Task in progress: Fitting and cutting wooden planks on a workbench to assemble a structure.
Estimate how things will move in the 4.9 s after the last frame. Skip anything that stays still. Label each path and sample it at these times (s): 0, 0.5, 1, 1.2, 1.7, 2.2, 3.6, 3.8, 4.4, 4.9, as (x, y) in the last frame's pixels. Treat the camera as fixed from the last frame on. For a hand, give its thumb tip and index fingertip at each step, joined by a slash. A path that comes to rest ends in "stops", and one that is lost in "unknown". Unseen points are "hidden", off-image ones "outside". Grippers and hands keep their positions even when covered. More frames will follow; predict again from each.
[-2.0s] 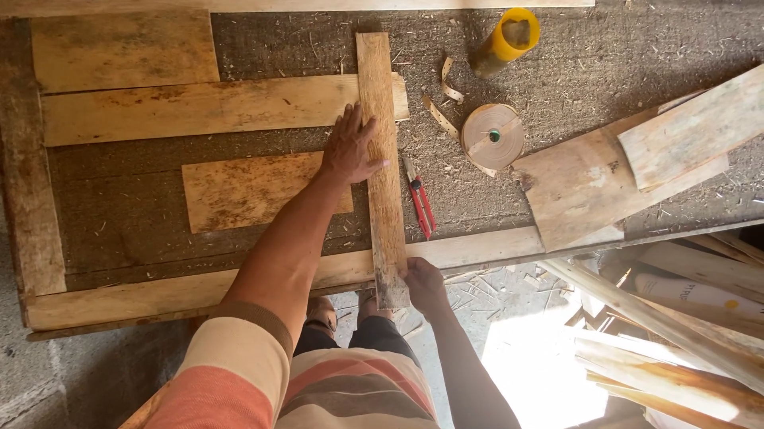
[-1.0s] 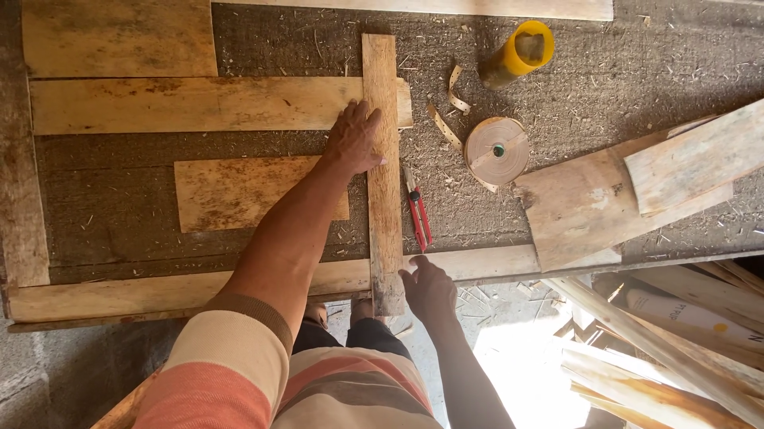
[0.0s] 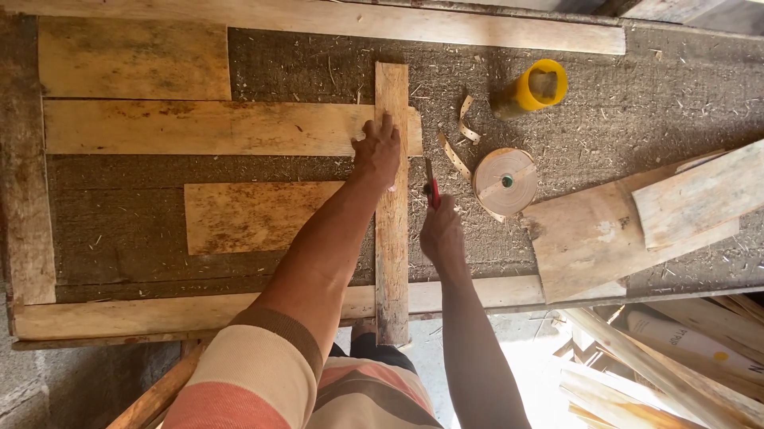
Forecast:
red utility knife: (432, 191) (411, 122) (408, 126) (406, 133) (408, 170) (416, 172) (411, 172) (410, 189) (414, 127) (412, 133)
left hand: (381, 167)/(393, 124) (377, 163)/(396, 121) (380, 162)/(393, 127) (382, 160)/(394, 125) (382, 167)/(393, 122) (381, 163)/(395, 121) (382, 173)/(398, 125) (387, 175)/(398, 125) (385, 166)/(397, 127) (390, 153)/(393, 119)
right hand: (435, 206)/(435, 207) (420, 142)/(416, 119) (416, 145)/(411, 125) (416, 148)/(409, 133) (420, 193)/(409, 168) (420, 181)/(416, 171) (418, 183)/(411, 172) (421, 202)/(413, 186) (424, 140)/(416, 127) (416, 147)/(411, 135)

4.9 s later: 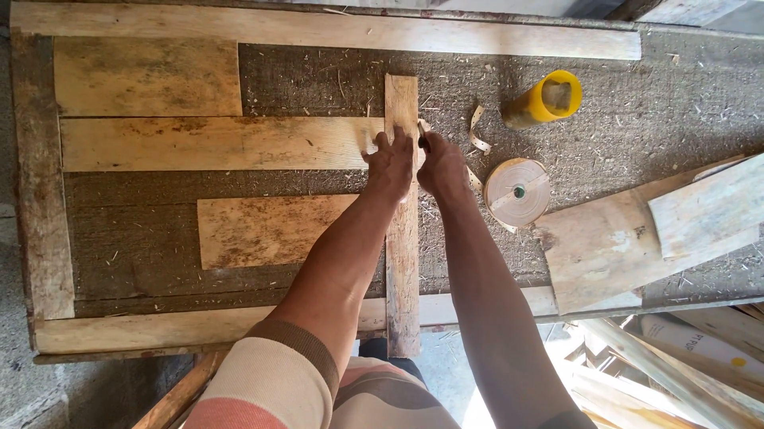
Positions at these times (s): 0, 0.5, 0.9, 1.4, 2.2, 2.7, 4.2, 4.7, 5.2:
red utility knife: (423, 141) (418, 180) (431, 189) (419, 131) (420, 176) (426, 137) (423, 187) (445, 212) (457, 232)
left hand: (401, 161)/(403, 127) (388, 173)/(404, 134) (390, 173)/(406, 133) (393, 169)/(405, 135) (392, 176)/(404, 136) (392, 171)/(407, 134) stops
right hand: (428, 154)/(422, 143) (428, 195)/(421, 179) (436, 197)/(429, 185) (427, 146)/(421, 131) (427, 190)/(421, 177) (435, 152)/(429, 137) (431, 201)/(428, 191) (443, 208)/(457, 210) (431, 161)/(433, 165)

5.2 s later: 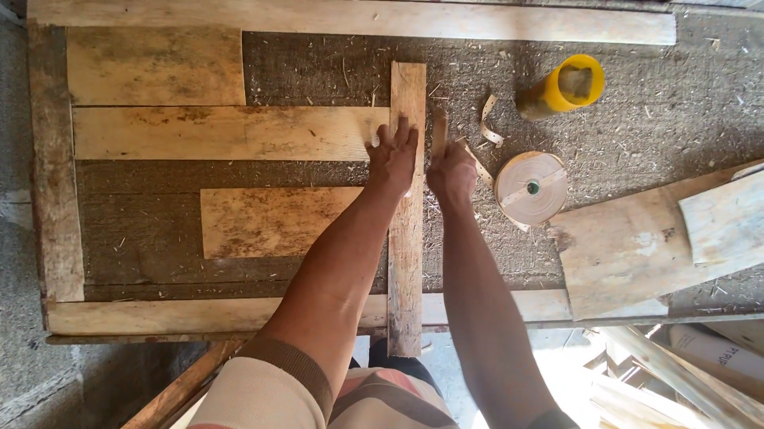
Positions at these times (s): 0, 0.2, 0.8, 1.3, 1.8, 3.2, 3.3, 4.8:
narrow wooden straightedge slat: (406, 210) (405, 208) (416, 206) (423, 206) (495, 181) (503, 164) stops
short speckled wooden plank: (284, 222) (284, 222) (284, 222) (284, 222) (284, 222) (295, 221) (283, 221) (174, 206)
small wood offcut: (439, 133) (504, 192) hidden hidden hidden hidden hidden hidden
left hand: (396, 163)/(415, 122) (390, 168)/(413, 121) (416, 192)/(406, 133) (283, 283)/(258, 262) (272, 298)/(240, 274) (230, 243)/(228, 235) (220, 243)/(219, 236) (115, 240)/(112, 230)
right hand: (442, 154)/(444, 158) (484, 212)/(484, 215) (549, 350)/(578, 364) (397, 299)/(442, 267) (451, 291)/(493, 269) (384, 229)/(394, 220) (374, 227)/(383, 218) (268, 212)/(273, 203)

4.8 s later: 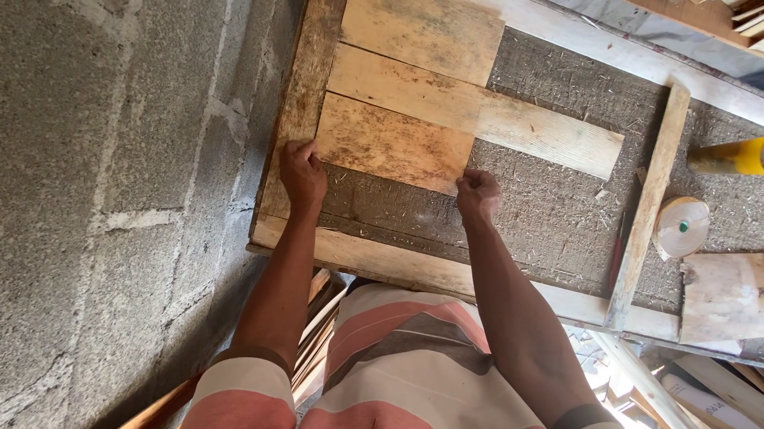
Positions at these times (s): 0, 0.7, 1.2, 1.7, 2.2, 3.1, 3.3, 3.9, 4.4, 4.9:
left hand: (313, 154)/(314, 143) (319, 159)/(318, 141) (319, 158)/(321, 139) (319, 158)/(319, 139) (321, 158)/(320, 138) (313, 146)/(316, 138) (314, 139)/(316, 125) (356, 113)/(347, 87) (360, 111)/(346, 81) (363, 112)/(347, 79)
right hand: (460, 181)/(465, 174) (461, 183)/(466, 176) (461, 186)/(467, 177) (463, 186)/(467, 179) (461, 187)/(466, 179) (463, 188)/(467, 179) (464, 188)/(467, 178) (483, 158)/(505, 121) (480, 156)/(503, 91) (484, 149)/(500, 93)

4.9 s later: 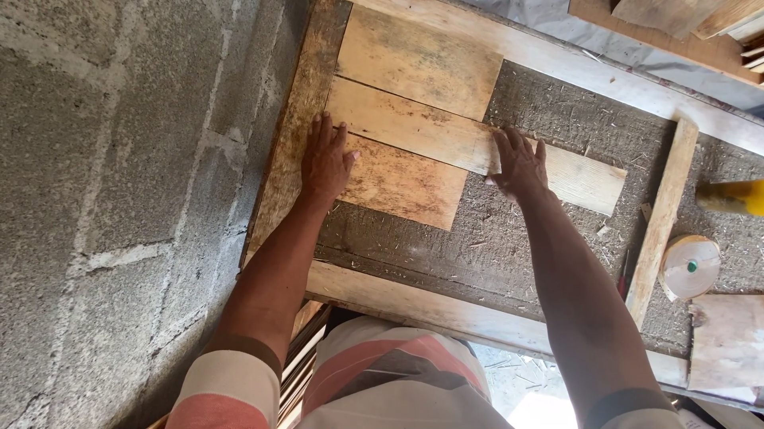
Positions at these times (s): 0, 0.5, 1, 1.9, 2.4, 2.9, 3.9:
narrow wooden straightedge slat: (655, 238) (655, 238) (655, 238) (663, 255) (762, 290) outside (748, 329)
short strip of paper tape: hidden hidden hidden hidden (723, 229) (723, 229) (704, 251)
left hand: (357, 152)/(341, 120) (356, 152)/(341, 121) (341, 173)/(326, 155) (517, 296)/(507, 289) (615, 315)/(605, 304) (645, 246)/(648, 232) (708, 253)/(710, 238)
right hand: (482, 186)/(497, 130) (483, 186)/(490, 136) (499, 230)/(502, 217) (613, 336)/(672, 340) (678, 360)/(703, 366) (686, 356)/(742, 370) (727, 289)/(724, 280)

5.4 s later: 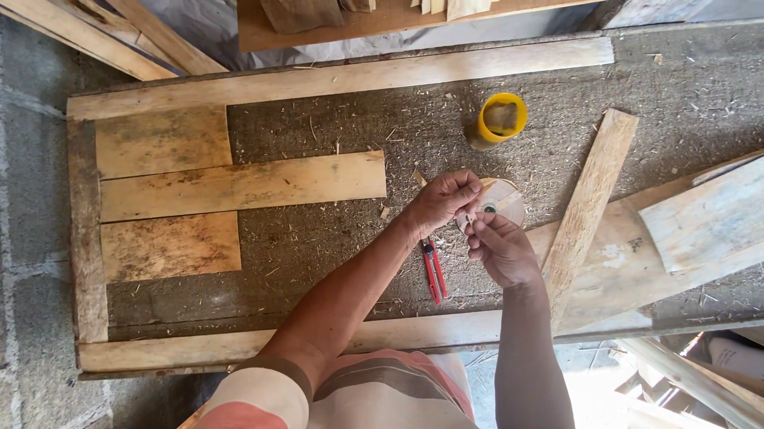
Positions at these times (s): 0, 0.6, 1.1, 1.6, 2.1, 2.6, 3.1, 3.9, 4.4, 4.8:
short strip of paper tape: (469, 212) (478, 194) (503, 130) (494, 105) (497, 117) (515, 144) (520, 106) (524, 125) (517, 135) (501, 126)
left hand: (478, 185)/(477, 199) (475, 172)/(477, 170) (497, 101)/(487, 109) (504, 124)/(447, 113) (507, 125)/(458, 128) (503, 124)/(449, 124) (479, 92)/(493, 103) (513, 110)/(515, 122) (496, 125)/(491, 126) (495, 119)/(488, 125)
right hand: (482, 220)/(474, 218) (485, 200)/(482, 206) (516, 153)/(514, 155) (513, 130)/(529, 122) (513, 135)/(531, 124) (539, 149)/(555, 140) (540, 124)/(556, 106) (544, 132)/(552, 118) (544, 138)/(559, 127) (491, 159)/(505, 120)

